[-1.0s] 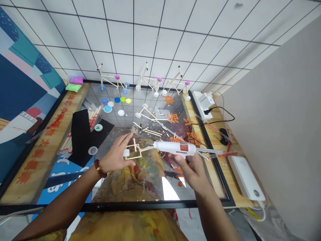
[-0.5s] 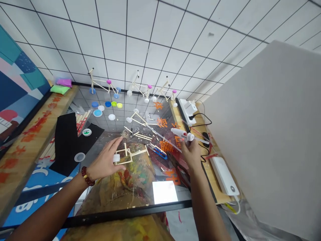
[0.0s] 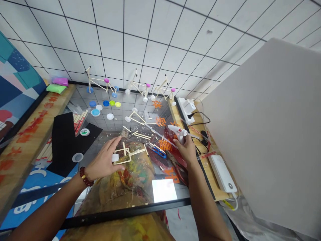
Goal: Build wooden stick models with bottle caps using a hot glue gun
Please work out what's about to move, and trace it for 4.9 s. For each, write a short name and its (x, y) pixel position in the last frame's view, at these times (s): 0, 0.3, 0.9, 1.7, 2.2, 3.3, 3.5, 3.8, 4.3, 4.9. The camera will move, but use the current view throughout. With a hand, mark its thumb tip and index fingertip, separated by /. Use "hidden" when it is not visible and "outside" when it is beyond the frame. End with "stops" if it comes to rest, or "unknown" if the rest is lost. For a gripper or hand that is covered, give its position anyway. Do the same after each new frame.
short wooden stick: hidden hidden hidden hidden hidden (129, 152) (131, 151) (132, 150) (131, 168) (142, 145)
left hand: (124, 165)/(121, 136) (125, 165)/(121, 136) (124, 164)/(122, 136) (115, 150)/(117, 135) (110, 143)/(112, 133) (123, 154)/(127, 146) (120, 153)/(125, 151) (122, 153)/(126, 153) (125, 169)/(130, 170) (116, 139)/(119, 135)
right hand: (174, 139)/(179, 136) (180, 145)/(188, 139) (162, 153)/(160, 153) (134, 128)/(132, 129) (138, 130)/(136, 131) (139, 152)/(135, 152) (139, 154)/(137, 148) (141, 155)/(141, 148) (139, 169)/(133, 167) (142, 148)/(141, 147)

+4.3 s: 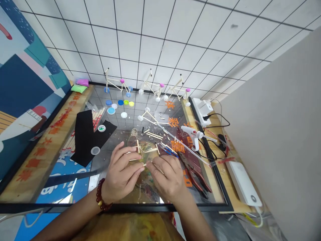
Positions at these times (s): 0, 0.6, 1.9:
short wooden stick: (145, 164) (156, 143) (150, 148)
left hand: (139, 164)/(144, 166) (132, 135)/(134, 132) (143, 151)/(149, 145)
right hand: (153, 166)/(147, 164) (156, 146)/(155, 145) (152, 149)/(147, 148)

